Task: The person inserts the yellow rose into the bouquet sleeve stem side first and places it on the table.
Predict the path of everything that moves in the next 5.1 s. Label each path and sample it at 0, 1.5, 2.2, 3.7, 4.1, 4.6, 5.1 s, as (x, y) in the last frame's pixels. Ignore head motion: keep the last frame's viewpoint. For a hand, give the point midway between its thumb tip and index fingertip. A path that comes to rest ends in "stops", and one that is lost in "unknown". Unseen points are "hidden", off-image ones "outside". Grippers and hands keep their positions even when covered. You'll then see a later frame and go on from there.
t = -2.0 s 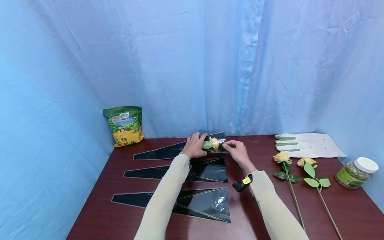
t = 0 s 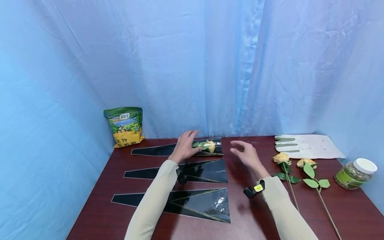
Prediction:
black bouquet sleeve: (185, 171) (185, 171) (178, 172) stops
left hand: (203, 139) (213, 180) unknown
right hand: (234, 145) (228, 172) (225, 167) (226, 156) (226, 155) (223, 156) (220, 161)

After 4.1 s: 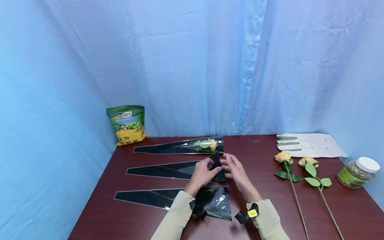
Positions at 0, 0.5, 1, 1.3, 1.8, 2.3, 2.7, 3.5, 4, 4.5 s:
right hand: (228, 154) (225, 155) (221, 160) (217, 160) (218, 159) (225, 161) (226, 163) (223, 162) (233, 159) (269, 163)

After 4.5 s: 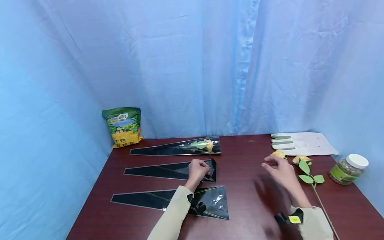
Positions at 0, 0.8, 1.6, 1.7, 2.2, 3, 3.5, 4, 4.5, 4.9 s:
yellow rose: (282, 162) (282, 162) (287, 181) (287, 181) (287, 177) (283, 171) (282, 166) (278, 163) (264, 156) (253, 153)
right hand: (265, 162) (288, 177) (288, 183) (289, 182) (287, 177) (279, 169) (276, 165) (272, 161) (257, 153) (249, 150)

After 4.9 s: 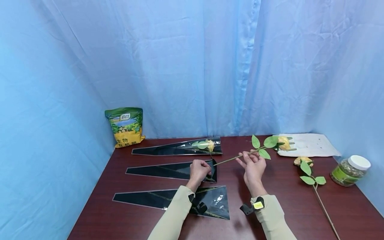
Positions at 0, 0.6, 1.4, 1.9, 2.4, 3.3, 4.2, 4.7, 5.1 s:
yellow rose: (252, 151) (250, 152) (243, 155) (238, 156) (235, 156) (230, 158) (223, 159) stops
left hand: (213, 168) (215, 166) (220, 162) (221, 161) stops
right hand: (250, 151) (249, 152) (241, 154) (237, 155) (236, 155) (236, 156) (230, 159) (236, 154) (235, 154)

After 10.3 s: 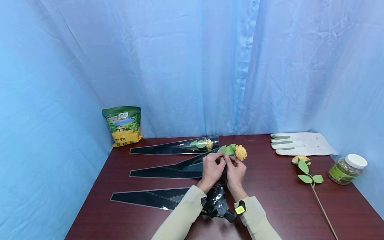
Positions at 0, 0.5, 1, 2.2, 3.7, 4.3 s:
left hand: (227, 154) (222, 151) (219, 161) (218, 159) stops
right hand: (228, 155) (231, 154) (232, 153) (232, 153) (245, 144) (241, 149)

